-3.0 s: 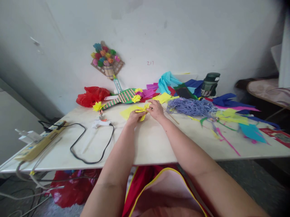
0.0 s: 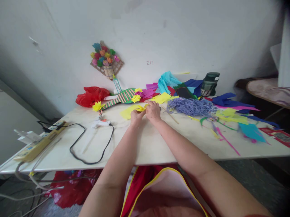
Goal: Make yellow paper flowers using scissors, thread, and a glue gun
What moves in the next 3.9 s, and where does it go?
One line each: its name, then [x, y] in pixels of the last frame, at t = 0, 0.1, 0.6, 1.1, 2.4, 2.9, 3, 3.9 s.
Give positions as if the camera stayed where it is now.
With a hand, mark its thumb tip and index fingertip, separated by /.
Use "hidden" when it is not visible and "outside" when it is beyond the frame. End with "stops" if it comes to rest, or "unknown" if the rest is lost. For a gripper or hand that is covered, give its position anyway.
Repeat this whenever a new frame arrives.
left hand: [146, 112]/[145, 110] [146, 111]/[145, 109] [140, 108]/[141, 107] [144, 109]/[144, 108] [144, 110]/[143, 108] [146, 111]/[144, 110] stops
right hand: [146, 109]/[143, 109] [146, 108]/[144, 108] [150, 104]/[149, 104] [148, 106]/[148, 104] [147, 106]/[147, 104] [149, 105]/[147, 103] [150, 106]/[147, 103] [150, 104]/[150, 105]

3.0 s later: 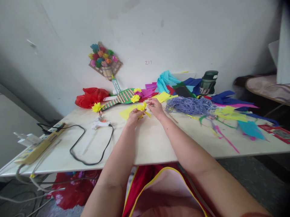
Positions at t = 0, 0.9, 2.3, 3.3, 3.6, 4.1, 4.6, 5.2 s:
right hand: [149, 105]/[146, 103] [149, 104]/[149, 105] [146, 109]/[146, 111] [146, 109]/[146, 109] [146, 108]/[147, 106] stops

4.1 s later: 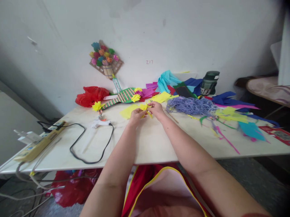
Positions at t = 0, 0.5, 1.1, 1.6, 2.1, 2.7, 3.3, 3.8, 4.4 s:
right hand: [148, 109]/[148, 106] [149, 108]/[147, 106] [148, 103]/[147, 104] [150, 105]/[149, 104] [152, 106]/[151, 104] [150, 107]/[147, 107] [148, 110]/[148, 111] [149, 110]/[147, 112] [146, 108]/[146, 109]

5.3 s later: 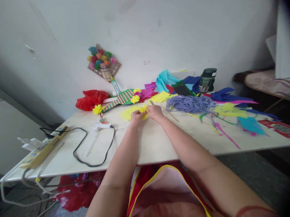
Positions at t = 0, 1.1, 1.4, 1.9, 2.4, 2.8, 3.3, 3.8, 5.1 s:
left hand: [146, 112]/[144, 112] [145, 111]/[140, 114] [144, 111]/[141, 112] [146, 113]/[144, 111] [146, 113]/[145, 111] [147, 113]/[146, 112] [147, 113]/[145, 111] [147, 113]/[145, 111] [144, 108]/[143, 107]
right hand: [148, 110]/[147, 110] [146, 110]/[146, 110] [146, 111]/[146, 111] [151, 104]/[148, 102] [150, 106]/[147, 106] [148, 107]/[147, 107] [149, 107]/[149, 109] stops

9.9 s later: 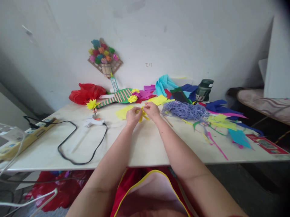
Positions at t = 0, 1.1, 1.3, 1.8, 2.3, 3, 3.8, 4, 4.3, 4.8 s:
left hand: [141, 110]/[140, 109] [138, 111]/[139, 111] [138, 112]/[139, 112] [138, 112]/[138, 110] [139, 112]/[139, 110] [143, 114]/[139, 109] [144, 113]/[139, 107] [144, 113]/[139, 107] [144, 114]/[140, 107] [145, 116]/[142, 113]

